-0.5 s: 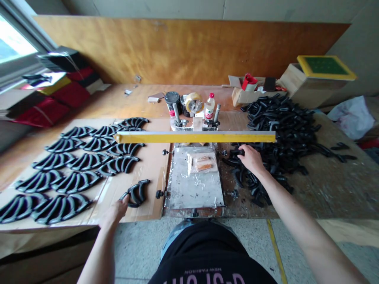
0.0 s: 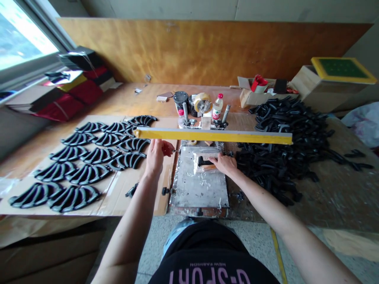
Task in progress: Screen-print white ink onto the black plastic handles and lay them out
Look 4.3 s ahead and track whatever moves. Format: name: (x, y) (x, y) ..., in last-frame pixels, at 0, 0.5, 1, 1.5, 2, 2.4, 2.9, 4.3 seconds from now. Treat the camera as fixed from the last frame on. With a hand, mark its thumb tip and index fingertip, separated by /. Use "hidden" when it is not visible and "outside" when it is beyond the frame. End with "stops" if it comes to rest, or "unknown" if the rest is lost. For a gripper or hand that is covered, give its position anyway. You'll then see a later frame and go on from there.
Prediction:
screen-printing frame with green mesh: (213, 136) (206, 175) (204, 175) (204, 176) (211, 148) (210, 138) (210, 138) (205, 176)
small ink squeegee: (206, 123) (206, 123) (199, 150) (202, 164) (205, 124) stops
curved black plastic handle: (205, 162) hidden hidden hidden hidden (194, 167) (127, 201) (127, 201)
left hand: (161, 136)/(169, 139) (169, 164)/(177, 165) (179, 175)/(178, 169) (179, 174)/(178, 169) (157, 139)/(170, 141) (192, 168)/(197, 173) (128, 201)/(136, 207) (178, 176)/(173, 168)
right hand: (209, 158)/(218, 158) (230, 151)/(230, 149) (205, 154)/(203, 155) (207, 166)/(203, 167) (231, 137)/(230, 136) (200, 172)/(200, 171) (243, 181)/(243, 178) (217, 144)/(219, 132)

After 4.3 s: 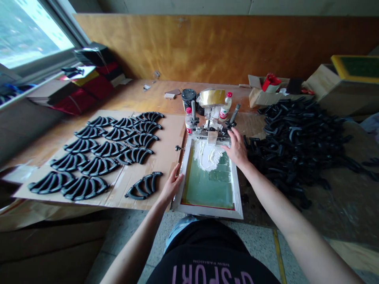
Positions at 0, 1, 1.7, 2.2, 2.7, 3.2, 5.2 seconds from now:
screen-printing frame with green mesh: (210, 176) (209, 176) (227, 128) stops
small ink squeegee: (212, 138) (209, 156) (214, 123) stops
curved black plastic handle: (154, 181) (154, 181) (154, 181) (154, 181) (149, 180) (149, 179) (136, 175)
curved black plastic handle: (146, 184) (146, 184) (146, 184) (146, 184) (139, 188) (139, 180) (130, 172)
curved black plastic handle: (139, 189) (139, 189) (139, 189) (139, 189) (130, 196) (131, 179) (124, 171)
curved black plastic handle: (133, 195) (133, 195) (133, 195) (133, 195) (123, 202) (124, 180) (118, 171)
curved black plastic handle: hidden hidden (212, 163) (140, 203) (107, 210) (102, 182) (111, 173)
left hand: (184, 175)/(179, 166) (184, 174)/(181, 168) (167, 141)/(179, 138) (144, 195)/(155, 198) (129, 201)/(135, 210) (130, 186)/(129, 184) (136, 178)/(122, 176)
right hand: (225, 144)/(228, 132) (209, 159)/(207, 156) (220, 165)/(216, 161) (160, 195)/(157, 191) (147, 190)/(152, 187) (144, 192)/(147, 184) (228, 167)/(225, 166)

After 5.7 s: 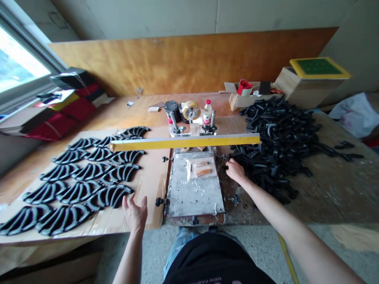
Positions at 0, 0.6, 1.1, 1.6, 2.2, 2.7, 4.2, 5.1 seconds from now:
screen-printing frame with green mesh: (188, 143) (188, 143) (195, 142) (197, 145) (199, 151) (193, 176) (198, 170) (211, 145)
curved black plastic handle: (228, 165) (197, 167) (191, 167) (198, 167) hidden hidden hidden (150, 184)
left hand: (145, 196)/(135, 194) (150, 178)/(146, 174) (141, 141)/(154, 143) (144, 144)/(157, 149) (146, 148)/(158, 149) (154, 169)/(162, 171) (148, 161)/(160, 161) (160, 188)/(156, 190)
right hand: (230, 170)/(227, 168) (205, 169)/(200, 167) (190, 176)/(187, 163) (194, 183)/(191, 181) (181, 170)/(180, 162) unknown

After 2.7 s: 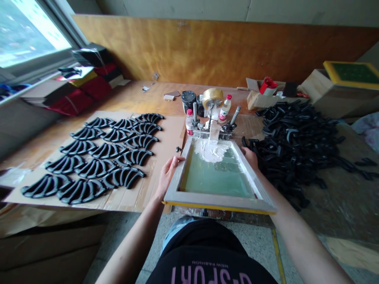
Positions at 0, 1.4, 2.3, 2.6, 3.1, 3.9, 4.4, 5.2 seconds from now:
screen-printing frame with green mesh: (214, 171) (217, 165) (228, 142) (228, 142) (222, 151) (224, 150) (210, 175) (211, 176)
small ink squeegee: (214, 132) (214, 132) (214, 132) (214, 132) (214, 132) (214, 132) (216, 139) (210, 163)
curved black plastic handle: hidden hidden (243, 173) (221, 163) (209, 165) (213, 163) stops
left hand: (178, 158)/(183, 161) (175, 150)/(182, 152) (174, 177)/(169, 178) unknown

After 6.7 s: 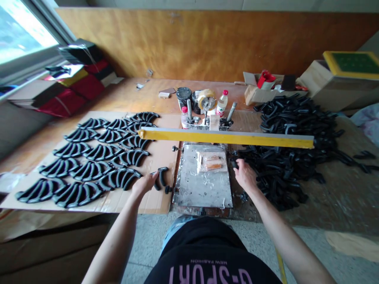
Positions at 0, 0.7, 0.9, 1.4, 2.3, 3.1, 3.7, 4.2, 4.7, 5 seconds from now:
screen-printing frame with green mesh: (225, 139) (220, 148) (214, 160) (222, 147) (206, 174) (211, 170) (217, 139) (217, 139) (225, 137) (217, 156)
small ink squeegee: (214, 123) (214, 123) (214, 123) (214, 123) (205, 164) (216, 125) stops
curved black plastic handle: (236, 165) (206, 163) (207, 162) (210, 160) hidden hidden (186, 175) (148, 186) stops
curved black plastic handle: hidden hidden hidden hidden hidden hidden hidden (248, 154) (209, 161) hidden
left hand: (162, 169)/(160, 173) (167, 136)/(178, 138) (167, 141)/(179, 143) (168, 135)/(178, 137) (183, 171)/(180, 165) (169, 154)/(179, 155) (188, 176)/(193, 184) (156, 185)/(152, 194) (166, 135)/(175, 140) (164, 140)/(177, 142)
right hand: (235, 168)/(234, 162) (202, 171)/(200, 160) (205, 182)/(203, 177) (200, 183)/(196, 178) (212, 166)/(210, 168) (228, 132)/(228, 124) (202, 179)/(202, 178) (249, 156)/(247, 156) (213, 157)/(221, 158) (208, 166)/(207, 158)

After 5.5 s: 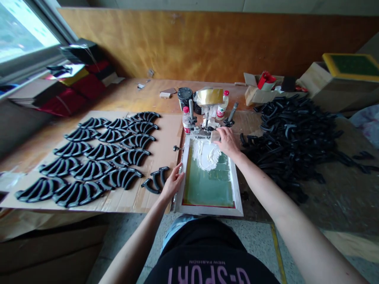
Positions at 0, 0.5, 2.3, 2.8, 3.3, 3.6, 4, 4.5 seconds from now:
screen-printing frame with green mesh: (209, 174) (208, 173) (230, 138) (230, 138) (212, 174) (208, 174) stops
small ink squeegee: (215, 137) (209, 162) (214, 122) (214, 122) (214, 122) (212, 139) (212, 163) (209, 141)
left hand: (184, 173)/(181, 165) (184, 173)/(182, 167) (148, 194)/(151, 203) (164, 153)/(167, 155) (176, 160)/(182, 160) (185, 174)/(180, 165) (185, 173)/(182, 167) (183, 170)/(181, 164)
right hand: (215, 141)/(216, 131) (211, 165)/(211, 167) unknown

